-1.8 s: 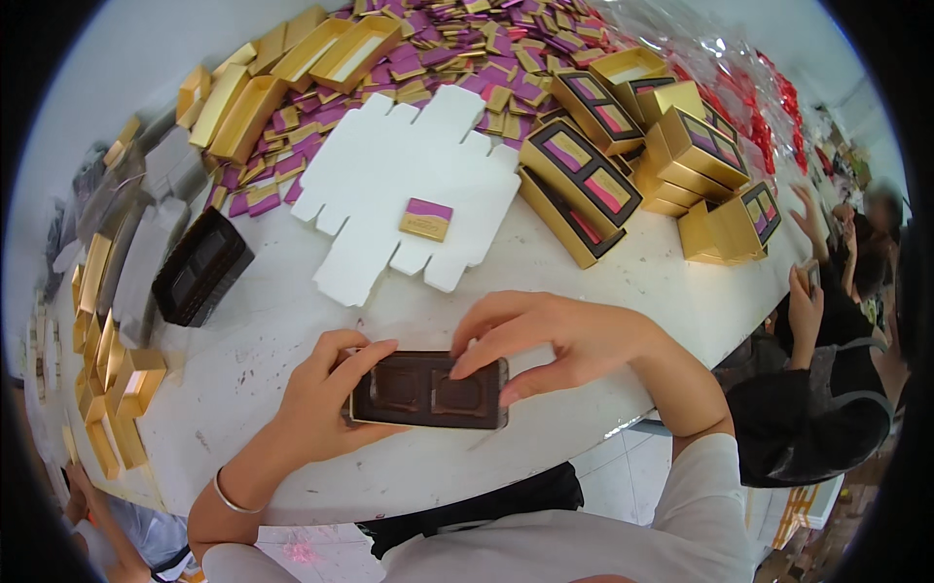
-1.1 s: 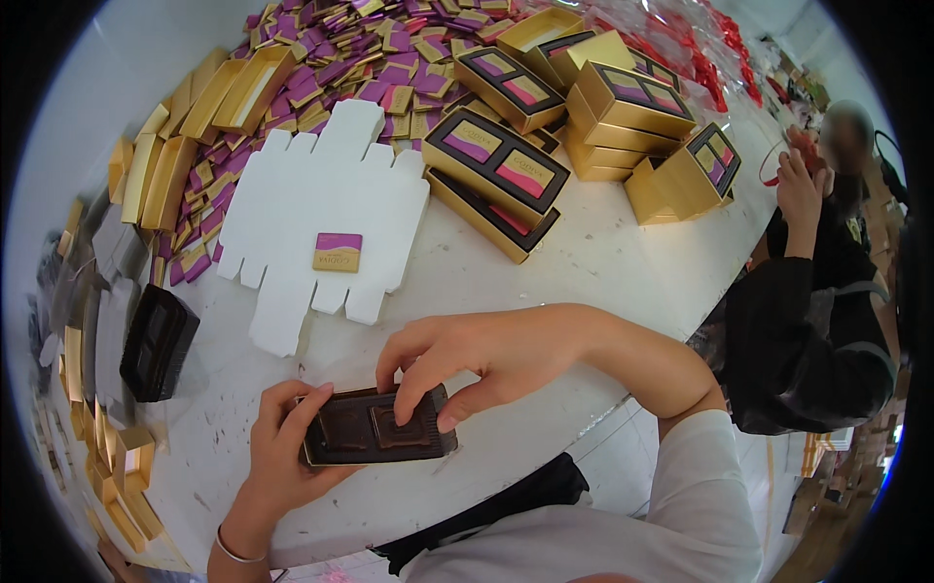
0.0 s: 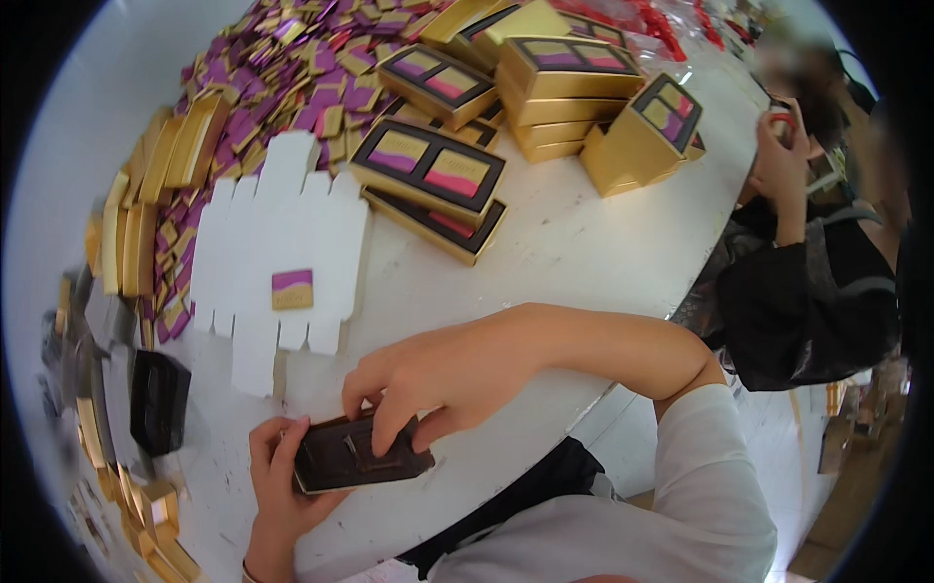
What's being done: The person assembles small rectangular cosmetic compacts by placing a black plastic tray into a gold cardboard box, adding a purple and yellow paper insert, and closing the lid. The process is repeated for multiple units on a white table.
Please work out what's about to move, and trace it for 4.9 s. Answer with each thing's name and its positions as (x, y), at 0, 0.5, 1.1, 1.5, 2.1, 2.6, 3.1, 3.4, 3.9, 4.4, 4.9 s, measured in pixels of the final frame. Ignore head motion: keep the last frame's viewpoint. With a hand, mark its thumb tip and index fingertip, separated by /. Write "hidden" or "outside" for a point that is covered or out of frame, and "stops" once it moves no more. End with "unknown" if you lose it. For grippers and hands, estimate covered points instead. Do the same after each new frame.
gold cardboard box: (362, 456) (362, 452) (353, 450) (344, 438) (342, 443) (355, 423) (358, 432) (354, 438) (355, 432) (361, 434) (399, 431)
black plastic tray: (362, 452) (354, 450) (344, 454) (334, 441) (333, 446) (347, 425) (348, 432) (345, 441) (348, 437) (355, 437) (393, 434)
purple and gold packet: (292, 289) (292, 289) (304, 294) (355, 434) (332, 438) (342, 433) (343, 442) (338, 441) (336, 437) (334, 441) (372, 440)
pink and gold packet: hidden hidden hidden hidden hidden hidden (351, 63) (398, 416) (385, 398) (383, 410) (427, 408)
left hand: (353, 479)/(305, 422) (367, 476)/(327, 409) (385, 468)/(329, 409) (372, 454)/(316, 406) (373, 452)/(316, 403) (370, 457)/(317, 406) (369, 466)/(323, 411) (361, 463)/(321, 408) (359, 458)/(321, 405) (355, 459)/(320, 404) (389, 464)/(361, 406)
right hand: (427, 450)/(395, 456) (446, 472)/(431, 436) (332, 293)/(302, 280) (410, 451)/(376, 436) (363, 444)/(354, 429) (312, 229)/(308, 215) (357, 94)/(346, 78) (430, 410)/(361, 429) (406, 413)/(384, 410) (440, 422)/(397, 383) (486, 410)/(436, 378)

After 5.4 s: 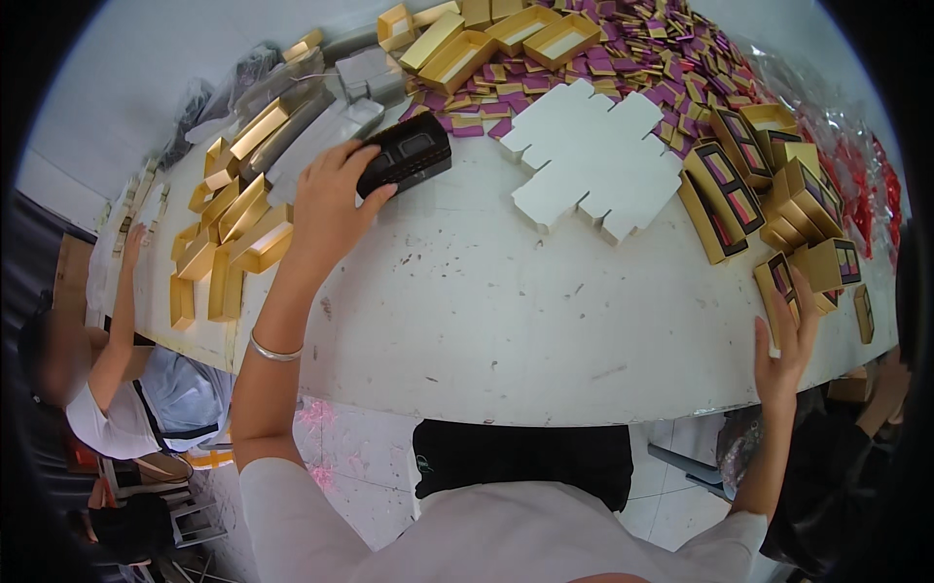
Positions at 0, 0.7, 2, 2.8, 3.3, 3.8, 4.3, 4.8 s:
pink and gold packet: (708, 323) (795, 319) stops
gold cardboard box: (263, 238) (325, 293) (580, 299) (553, 315) (557, 313) (552, 311) (498, 290) (490, 282)
black plastic tray: (404, 150) (404, 150) (606, 295) (555, 311) (558, 308) (550, 307) (485, 282) (474, 275)
purple and gold packet: hidden hidden hidden hidden hidden (457, 116) (520, 294) (479, 290)
left hand: (386, 184)/(370, 152) (294, 284)/(301, 277) (542, 332)/(556, 260) (517, 338)/(549, 268) (526, 350)/(546, 273) (514, 344)/(529, 271) (496, 319)/(507, 250) (483, 313)/(490, 253)
right hand: (762, 319)/(773, 287) (535, 163)/(524, 140) (637, 215)/(628, 186) (626, 333)/(599, 310) (615, 265)/(615, 224) (481, 130)/(481, 124) (532, 309)/(536, 302) (501, 293)/(488, 299)

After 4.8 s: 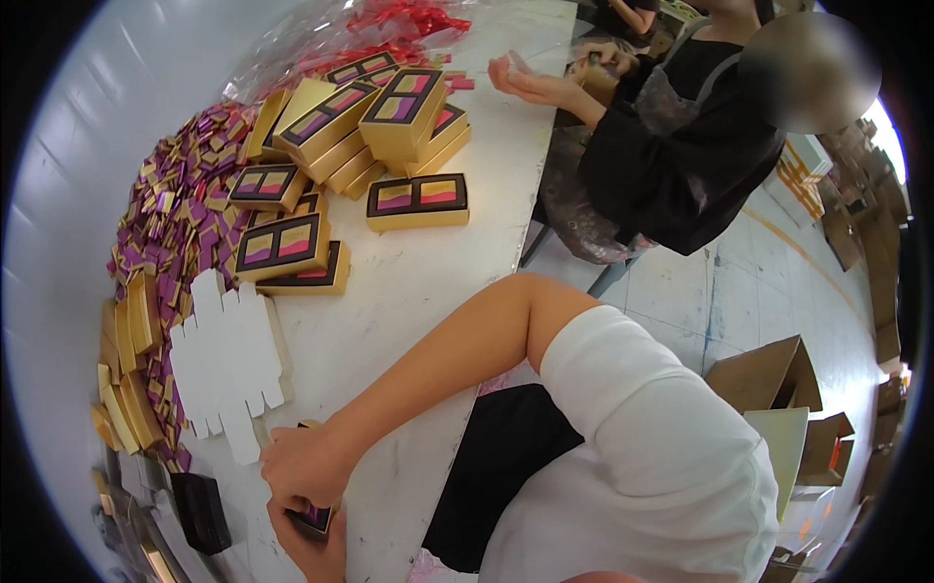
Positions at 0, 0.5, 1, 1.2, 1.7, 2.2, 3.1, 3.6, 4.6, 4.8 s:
gold cardboard box: (311, 496) (319, 474) (327, 476) (336, 478) (316, 478) (300, 485) (350, 314) (338, 334) (309, 389) (309, 389)
black plastic tray: (309, 496) (316, 473) (321, 472) (329, 474) (310, 478) (295, 486) (350, 303) (338, 323) (305, 380) (305, 380)
purple and gold packet: (311, 513) (317, 505) (332, 494) (343, 497) (337, 488) (326, 480) (385, 270) (376, 280) (354, 305) (354, 305)
pink and gold packet: hidden hidden hidden hidden (246, 429) (317, 450) (384, 269) stops
gold cardboard box: (142, 310) (142, 310) (142, 310) (142, 310) (142, 310) (142, 310) (142, 310) (149, 299) (310, 507) (310, 502)
black plastic tray: (197, 512) (197, 512) (197, 512) (197, 512) (197, 512) (197, 512) (197, 512) (195, 502) (185, 506) (131, 526)
left hand: (337, 510)/(289, 484) (354, 517)/(296, 488) (365, 511)/(310, 476) (374, 516)/(320, 479) (364, 510)/(307, 477) (358, 499)/(301, 467) (218, 522)/(180, 508) (214, 517)/(206, 514) (208, 523)/(197, 527) (172, 532)/(161, 532)
right hand: (318, 497)/(321, 507) (324, 505)/(322, 503) (251, 160)/(253, 156) (253, 156)/(257, 152) (278, 415)/(258, 406) (339, 438)/(324, 425) (400, 257)/(381, 230) (176, 295)/(167, 296) (296, 500)/(270, 488) (263, 488)/(218, 483)

